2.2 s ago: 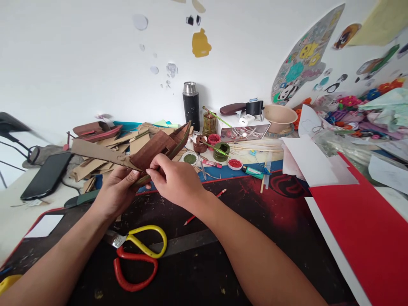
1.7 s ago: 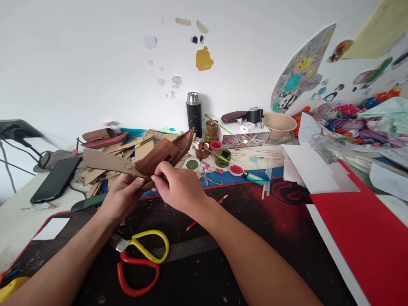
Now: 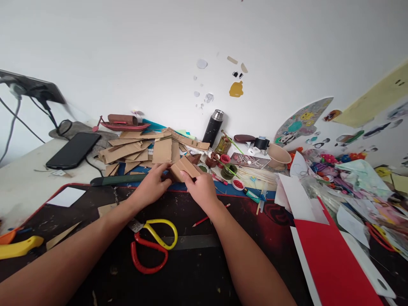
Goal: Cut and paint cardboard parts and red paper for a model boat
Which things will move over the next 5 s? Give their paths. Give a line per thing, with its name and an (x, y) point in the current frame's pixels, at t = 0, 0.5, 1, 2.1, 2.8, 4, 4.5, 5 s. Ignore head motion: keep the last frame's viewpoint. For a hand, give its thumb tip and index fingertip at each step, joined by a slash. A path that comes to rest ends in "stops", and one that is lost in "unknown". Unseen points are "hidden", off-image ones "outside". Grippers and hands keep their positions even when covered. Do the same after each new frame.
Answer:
brown cardboard boat hull: (185, 165) (188, 160) (173, 163) (175, 157) (188, 152) stops
tapered cardboard piece: (186, 168) (181, 170) (194, 161) (185, 170) (180, 182) (174, 171) (155, 152) hidden
left hand: (170, 179)/(175, 166) (168, 178)/(173, 161) (166, 166)/(163, 155) (165, 166)/(165, 160) (182, 170)/(174, 177) (175, 160)/(165, 168) (155, 145)/(147, 155) unknown
right hand: (181, 172)/(185, 175) (181, 172)/(180, 171) (194, 161)/(193, 175) (185, 165)/(188, 175) (176, 172)/(178, 176) (180, 167)/(182, 178) (194, 160)/(193, 171) (191, 191)/(193, 198)

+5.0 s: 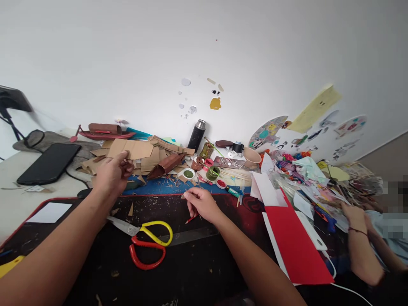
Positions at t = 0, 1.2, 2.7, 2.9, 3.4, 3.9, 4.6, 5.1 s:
tapered cardboard piece: hidden (162, 165) (167, 170) (168, 171) (170, 172) (170, 172) (173, 174) (190, 186)
right hand: (183, 192)/(184, 198) (214, 165)/(213, 173) (224, 158)/(219, 165) (222, 157)/(217, 165) (206, 163)/(204, 166) (208, 162)/(206, 164) (230, 156)/(227, 165) (222, 154)/(217, 163)

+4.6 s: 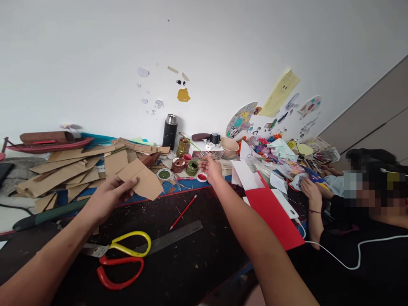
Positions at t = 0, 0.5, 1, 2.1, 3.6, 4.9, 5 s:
tapered cardboard piece: (140, 178) (164, 187) (185, 185) hidden (114, 168) (128, 176) (128, 176)
green-handled paintbrush: (194, 164) (191, 160) (194, 159) (193, 160) (176, 183) (160, 175) (160, 177)
left hand: (144, 177)/(132, 188) (167, 185)/(155, 192) (187, 178)/(186, 177) unknown
right hand: (206, 149)/(205, 158) (196, 148)/(193, 158) (196, 151)/(194, 160) (196, 152)/(193, 160) (200, 159)/(195, 174) (176, 166)/(168, 177) (176, 166)/(167, 178)

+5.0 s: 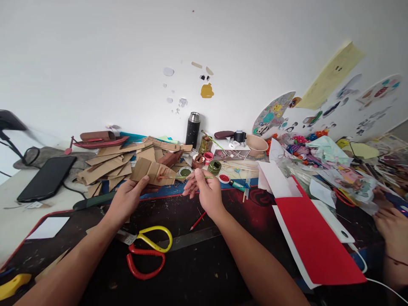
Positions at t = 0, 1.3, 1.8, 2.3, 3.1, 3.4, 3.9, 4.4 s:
left hand: (157, 177)/(155, 183) (154, 176)/(154, 184) (154, 176)/(154, 183) (153, 175)/(153, 181) (150, 174)/(153, 180) (148, 174)/(152, 176) (148, 174)/(151, 175) (152, 176)/(153, 178)

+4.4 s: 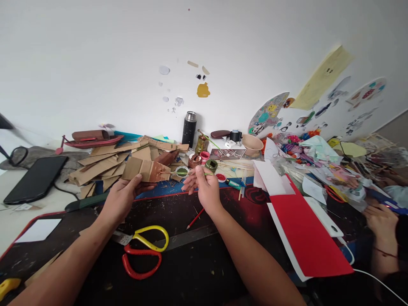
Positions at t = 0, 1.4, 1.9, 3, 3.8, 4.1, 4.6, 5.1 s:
left hand: (148, 176)/(149, 178) (149, 178)/(148, 180) (150, 178)/(149, 182) (149, 178)/(146, 180) (142, 173)/(142, 173) (141, 173)/(143, 173) (141, 173)/(141, 174) (139, 172)/(140, 175)

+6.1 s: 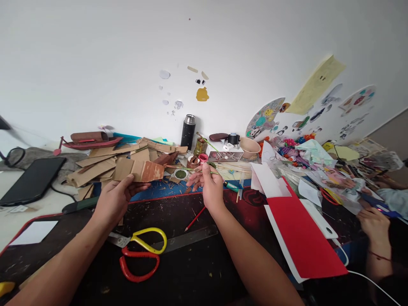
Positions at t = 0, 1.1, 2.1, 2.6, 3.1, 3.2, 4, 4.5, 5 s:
green-handled paintbrush: (186, 168) (179, 172) (180, 178) (183, 176) (181, 178) (179, 178) (171, 180) (179, 177) (178, 177)
right hand: (204, 161)/(196, 170) (197, 163)/(190, 175) (198, 166)/(190, 178) (201, 165)/(193, 176) (199, 168)/(191, 179) (197, 168)/(189, 179) (189, 169)/(181, 180) (196, 167)/(189, 177) (196, 168)/(188, 178)

